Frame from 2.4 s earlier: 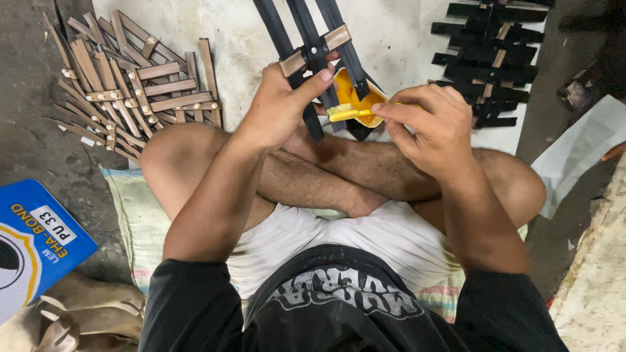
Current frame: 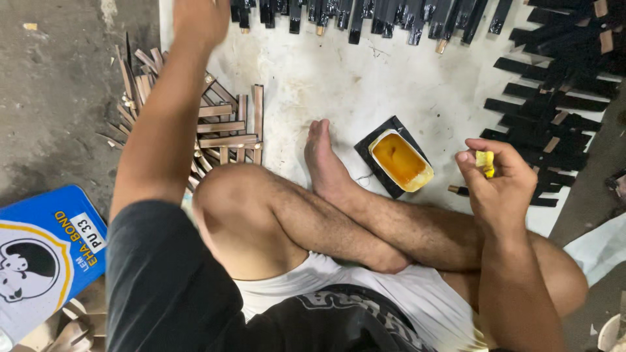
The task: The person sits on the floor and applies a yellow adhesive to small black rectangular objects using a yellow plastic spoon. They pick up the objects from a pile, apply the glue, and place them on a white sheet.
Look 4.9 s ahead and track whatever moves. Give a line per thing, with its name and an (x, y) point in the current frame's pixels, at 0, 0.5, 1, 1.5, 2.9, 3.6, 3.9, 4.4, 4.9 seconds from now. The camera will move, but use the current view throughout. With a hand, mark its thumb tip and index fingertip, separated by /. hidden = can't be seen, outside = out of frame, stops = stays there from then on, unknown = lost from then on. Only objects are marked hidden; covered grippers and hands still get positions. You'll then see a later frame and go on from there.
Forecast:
yellow glue brush: (486, 163) (484, 165) (572, 172) (426, 259) (465, 187) (513, 177) (478, 189) (471, 192) (500, 199)
black and tan three-strip sandal strap: (245, 135) (249, 135) (445, 180) (400, 158) (381, 230) (399, 228) (389, 217) (385, 217) (403, 219)
right hand: (461, 153)/(469, 144) (466, 158)/(474, 149) (514, 174)/(521, 144) (410, 253)/(421, 221) (479, 194)/(485, 191) (512, 189)/(523, 183) (491, 197)/(497, 194) (483, 199)/(487, 194) (446, 205)/(454, 195)

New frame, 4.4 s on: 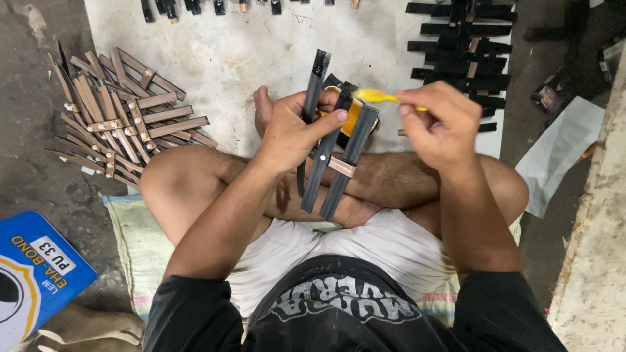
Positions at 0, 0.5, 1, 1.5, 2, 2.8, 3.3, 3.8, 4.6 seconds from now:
yellow glue brush: (389, 98) (419, 102) (379, 103) (376, 100) (404, 105) (364, 113) (374, 129) (356, 123) (422, 94)
black and tan three-strip sandal strap: (328, 147) (343, 143) (324, 146) (321, 146) (338, 101) (303, 67) (298, 62) (309, 66) (353, 97)
left hand: (341, 115)/(339, 103) (359, 134)/(353, 111) (349, 134)/(328, 95) (344, 131)/(324, 93) (330, 98)/(333, 77) (319, 87)/(324, 77) (316, 84)/(320, 69) (324, 93)/(327, 72) (357, 129)/(360, 116)
right hand: (402, 103)/(400, 93) (377, 122)/(382, 111) (395, 109)/(394, 100) (395, 106)/(395, 98) (365, 135)/(368, 126) (382, 115)/(382, 110) (393, 126)/(391, 118) (374, 124)/(373, 118) (392, 109)/(398, 86)

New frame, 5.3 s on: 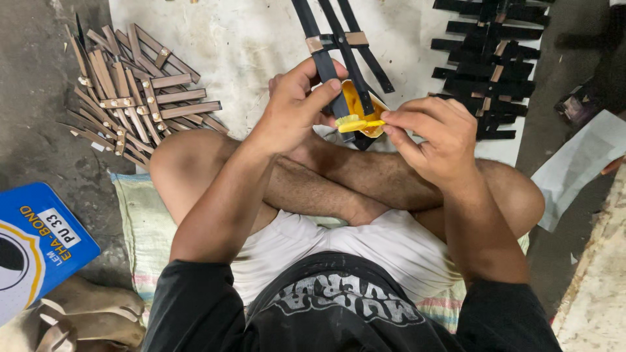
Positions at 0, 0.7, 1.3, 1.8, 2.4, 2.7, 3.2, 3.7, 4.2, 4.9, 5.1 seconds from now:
yellow glue brush: (368, 123) (489, 84) (474, 86) (441, 85) (458, 77) (439, 74) (478, 85) (458, 79) (376, 106) (439, 79) (414, 92)
black and tan three-strip sandal strap: (340, 41) (404, 98) outside outside hidden hidden hidden hidden hidden hidden hidden
black and tan three-strip sandal strap: hidden hidden hidden hidden (137, 31) (163, 16) (387, 101) (362, 34) (297, 20) (320, 83) (351, 132)
left hand: (335, 82)/(343, 73) (375, 134)/(379, 118) outside outside (142, 63)/(139, 52) (124, 52)/(122, 36) (353, 110)/(348, 88) (361, 55)/(365, 46) (282, 11)/(292, 7) (318, 65)/(326, 40) (356, 100)/(366, 74)
right hand: (387, 126)/(389, 118) (435, 102)/(440, 86) (444, 81)/(451, 70) (422, 82)/(428, 72) (439, 71)/(447, 65) (425, 72)/(433, 61) (424, 92)/(425, 83) (415, 87)/(420, 70) (383, 106)/(382, 102) (442, 94)/(449, 81) (419, 99)/(423, 91)

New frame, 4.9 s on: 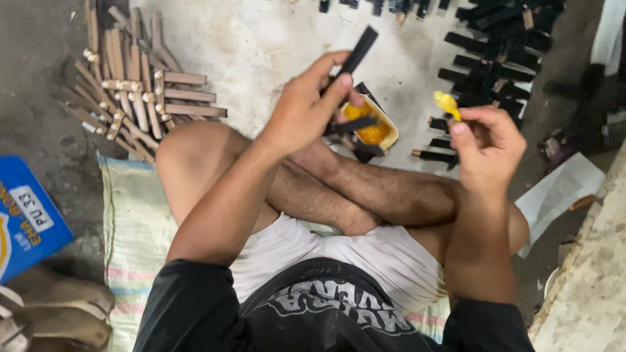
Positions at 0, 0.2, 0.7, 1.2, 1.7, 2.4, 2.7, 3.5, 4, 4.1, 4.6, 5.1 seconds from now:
yellow glue brush: (452, 110) (429, 118) (438, 116) (434, 141) (451, 105) (423, 120) (451, 101) (460, 135) (403, 122) (391, 128) (417, 135) (409, 121)
black and tan three-strip sandal strap: (344, 98) (367, 147) (355, 151) (370, 157) (356, 150) (347, 149) (370, 145) (382, 151) (342, 118) (339, 117) (339, 113) (342, 134)
left hand: (347, 80)/(355, 58) (377, 118)/(387, 95) (367, 116)/(379, 92) (368, 106)/(381, 105) (378, 129)/(376, 115) (368, 126)/(370, 107) (372, 154)/(387, 155) (386, 170)/(403, 163) (346, 115)/(355, 98) (349, 114)/(353, 94) (356, 119)/(357, 96) (362, 134)/(365, 111)
right hand: (453, 124)/(461, 113) (433, 125)/(437, 119) (440, 121)/(445, 114) (403, 140)/(407, 132) (453, 122)/(460, 113) (429, 126)/(430, 116) (433, 114)/(431, 107) (419, 154)/(414, 143) (410, 128)/(410, 120) (397, 128)/(394, 125) (427, 142)/(424, 133) (426, 127)/(428, 120)

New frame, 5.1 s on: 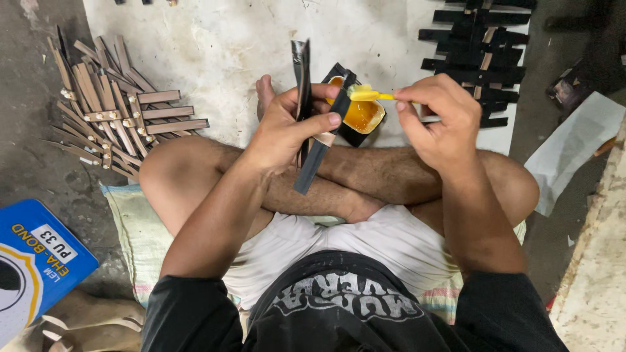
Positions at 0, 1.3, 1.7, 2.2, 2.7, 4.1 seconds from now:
yellow glue brush: (381, 96) (453, 82) (442, 69) (354, 117) (433, 111) (377, 109)
black and tan three-strip sandal strap: (315, 122) (311, 79) (369, 57) (327, 43) (315, 43) (297, 60)
left hand: (335, 119)/(336, 93) (320, 94)/(319, 55) (345, 115)/(349, 93) (321, 97)/(320, 77) (321, 104)/(318, 79) (315, 96)/(319, 93)
right hand: (402, 98)/(401, 91) (409, 111)/(409, 95) (400, 90)/(408, 76) (373, 117)/(375, 112) (391, 117)/(393, 96) (399, 109)/(403, 102)

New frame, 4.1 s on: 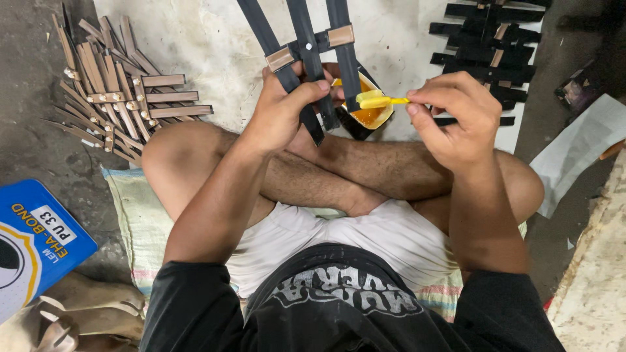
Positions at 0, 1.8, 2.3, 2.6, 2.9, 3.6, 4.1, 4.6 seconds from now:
yellow glue brush: (387, 101) (453, 63) (429, 75) (420, 75) (417, 76) (438, 62) (405, 140) (487, 75)
black and tan three-strip sandal strap: (308, 47) (372, 80) (239, 19) outside outside stops
black and tan three-strip sandal strap: hidden hidden hidden hidden (115, 61) (29, 85) (300, 143) (361, 70)
black and tan three-strip sandal strap: hidden hidden hidden hidden hidden (19, 81) (268, 136) (64, 64)
left hand: (324, 85)/(328, 82) (356, 76)/(353, 60) unknown
right hand: (410, 102)/(414, 95) (409, 82)/(419, 68) (411, 72)/(420, 57) (403, 74)/(411, 59) (400, 75)/(408, 59) (417, 63)/(427, 49) (364, 145)/(366, 112) (423, 90)/(421, 78)

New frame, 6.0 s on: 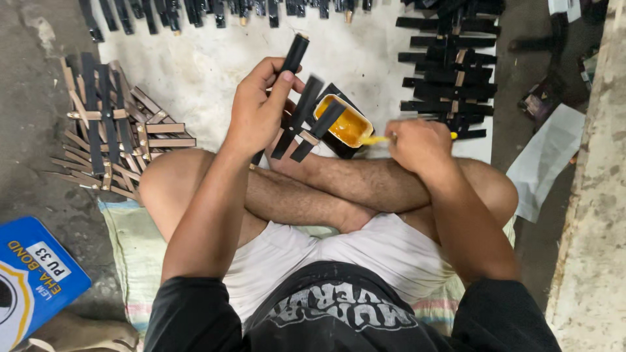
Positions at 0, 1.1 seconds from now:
yellow glue brush: (385, 139) (380, 112)
black and tan three-strip sandal strap: (297, 119) (321, 157)
left hand: (290, 74)/(297, 68) (310, 102)/(331, 107)
right hand: (391, 141)/(388, 135) (375, 117)/(372, 105)

